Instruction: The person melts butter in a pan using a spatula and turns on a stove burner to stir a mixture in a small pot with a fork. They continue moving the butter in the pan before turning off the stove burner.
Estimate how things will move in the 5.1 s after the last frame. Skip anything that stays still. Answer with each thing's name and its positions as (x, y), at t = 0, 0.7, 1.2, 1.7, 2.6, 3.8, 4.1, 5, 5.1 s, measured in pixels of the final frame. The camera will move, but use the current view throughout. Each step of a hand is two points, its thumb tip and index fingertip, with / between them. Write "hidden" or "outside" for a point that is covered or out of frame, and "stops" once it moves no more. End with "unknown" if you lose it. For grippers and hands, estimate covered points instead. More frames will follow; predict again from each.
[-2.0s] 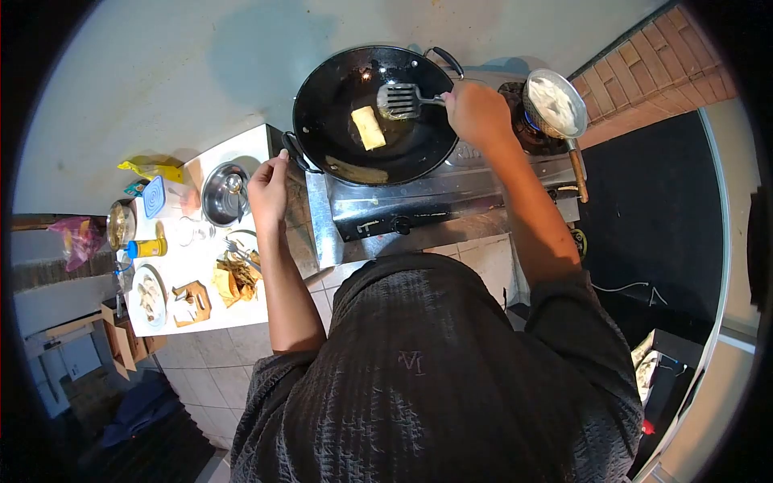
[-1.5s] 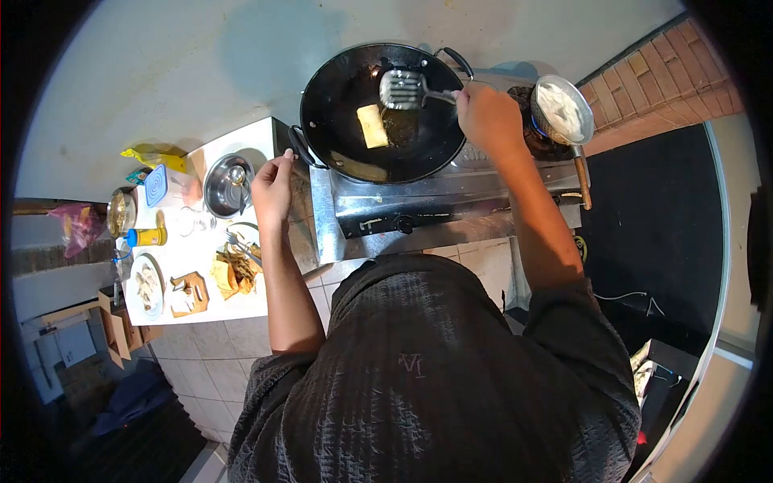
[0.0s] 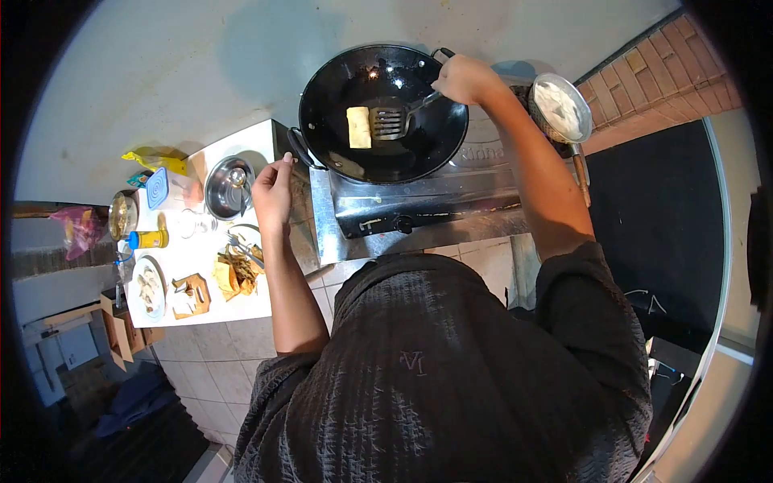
slotted spatula with gray handle: (400, 118) (385, 105) (415, 86) (410, 95) (418, 85) (417, 92) (419, 94) (388, 106) (397, 101)
yellow rectangular piece of food (butter): (359, 127) (370, 128) (376, 123) (385, 120) (385, 121) (385, 121) (385, 121) (387, 121) (394, 119)
left hand: (288, 157)/(294, 166) (273, 162)/(282, 169) (278, 159)/(287, 167) (283, 153)/(291, 161) stops
right hand: (445, 86)/(449, 84) (433, 74)/(444, 77) (449, 74)/(459, 76) (441, 87)/(453, 91) (453, 86)/(464, 93) (452, 86)/(458, 92) (447, 86)/(456, 92) (430, 106)/(437, 107) (436, 104)/(443, 106)

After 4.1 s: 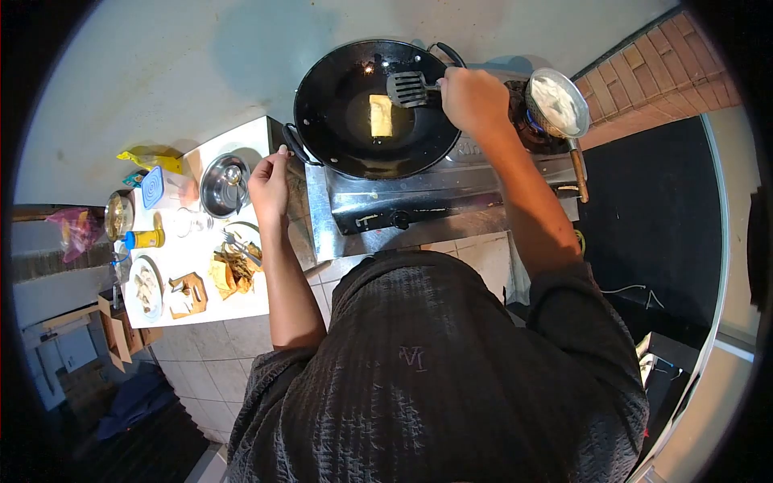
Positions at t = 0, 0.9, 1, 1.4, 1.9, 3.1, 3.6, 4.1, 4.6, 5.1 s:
slotted spatula with gray handle: (415, 88) (384, 101) (393, 96) (405, 85) (413, 90) (421, 114) (413, 125) (415, 130) (417, 139) (417, 139)
right hand: (443, 80)/(452, 86) (426, 100)/(434, 101) (433, 99)/(440, 100) (446, 93)/(455, 98) (460, 111)/(464, 107) (478, 135)/(470, 122) (460, 166)/(457, 146) (458, 184)/(462, 161) (369, 222)/(370, 215) (261, 269)/(266, 261)

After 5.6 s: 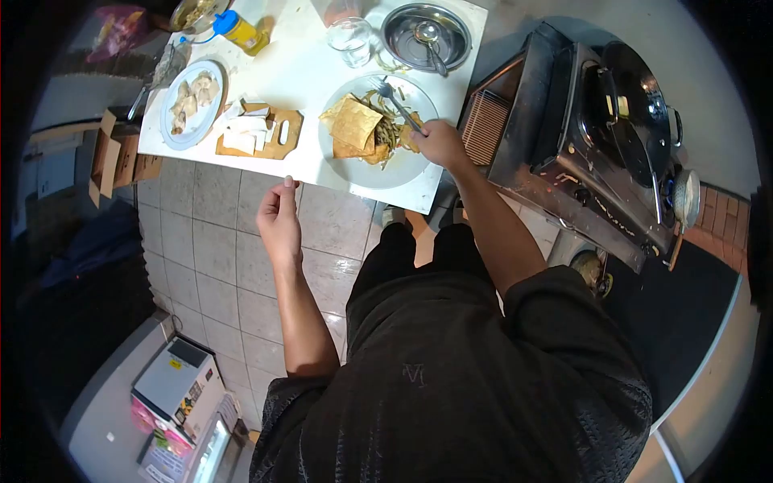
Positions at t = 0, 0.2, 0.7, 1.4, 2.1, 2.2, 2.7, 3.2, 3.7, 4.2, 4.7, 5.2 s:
metal fork: (402, 109) (422, 111) (659, 259) (711, 226) (713, 233) (713, 235) (713, 233) (708, 225) (702, 218) (699, 208) stops
left hand: (288, 180)/(298, 186) (308, 150)/(317, 159) (626, 132)/(619, 142) (700, 204)/(695, 207) (712, 199)/(706, 199) (712, 199)/(706, 199) (709, 200)/(703, 201) (709, 206)/(703, 207) stops
right hand: (413, 135)/(425, 141) (448, 131)/(450, 135) (667, 307)/(663, 298) (718, 236)/(717, 234) (722, 239)/(720, 235) (721, 240)/(720, 238) (718, 239)/(717, 238) (716, 228)/(713, 228) (713, 226)/(707, 225) (706, 220)/(699, 218) stops

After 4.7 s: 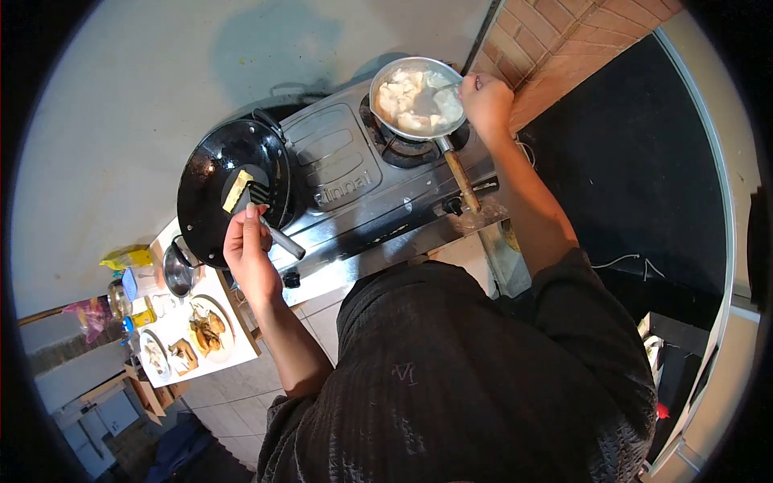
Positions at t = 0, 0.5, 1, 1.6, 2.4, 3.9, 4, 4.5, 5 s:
metal fork: (448, 87) (441, 77) (447, 81) (465, 80) (449, 85) (483, 114) (449, 124) (362, 199) (351, 191)
right hand: (470, 74)/(470, 84) (467, 68)/(460, 78) (463, 65)/(471, 72) (479, 67)/(482, 69) (480, 74)/(480, 71) (524, 135)/(511, 134) (509, 153)/(493, 150) (395, 222)/(391, 215) (378, 219)/(382, 210)

